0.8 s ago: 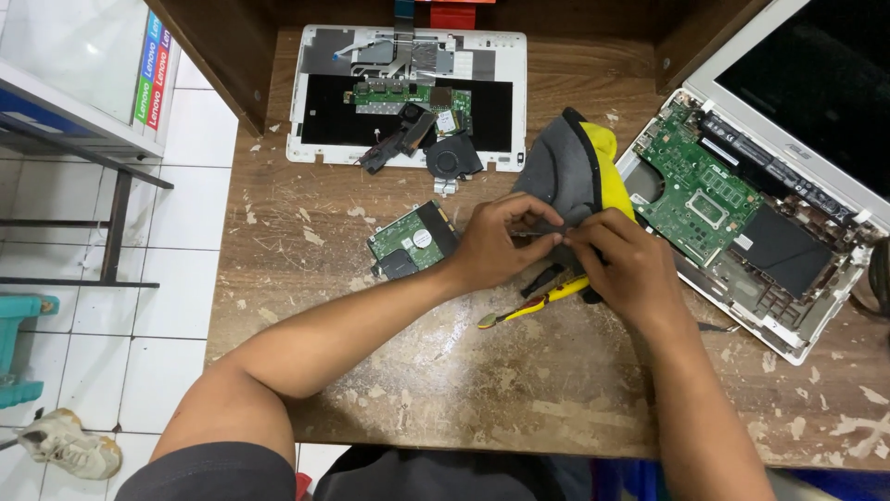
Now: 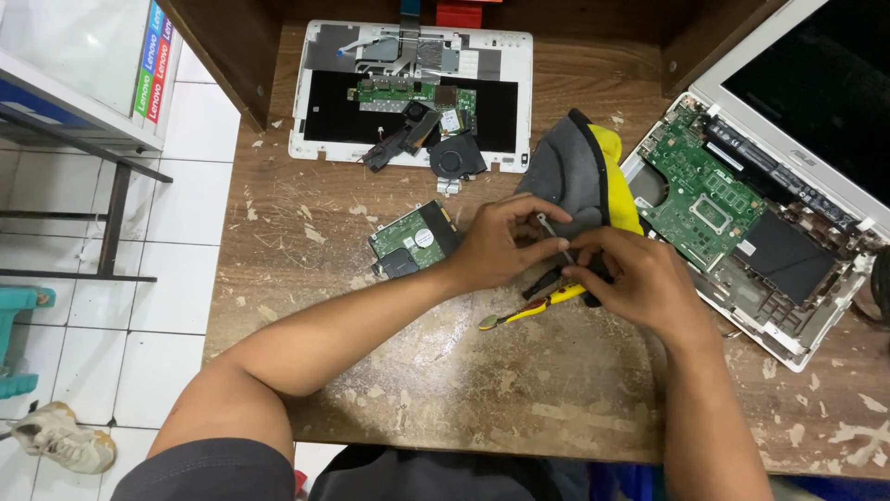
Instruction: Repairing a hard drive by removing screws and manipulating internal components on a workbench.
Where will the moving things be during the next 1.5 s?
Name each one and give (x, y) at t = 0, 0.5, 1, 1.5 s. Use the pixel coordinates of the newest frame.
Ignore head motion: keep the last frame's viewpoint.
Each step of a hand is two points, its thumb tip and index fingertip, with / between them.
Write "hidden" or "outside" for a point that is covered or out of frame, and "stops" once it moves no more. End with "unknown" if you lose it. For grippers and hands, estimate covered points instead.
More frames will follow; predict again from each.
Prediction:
small flat dark drive component: (555, 238) (559, 235) (575, 238) (565, 238)
right hand: (571, 268)/(572, 246) (565, 248)/(571, 224) (594, 220)/(596, 223) (576, 226)/(583, 227)

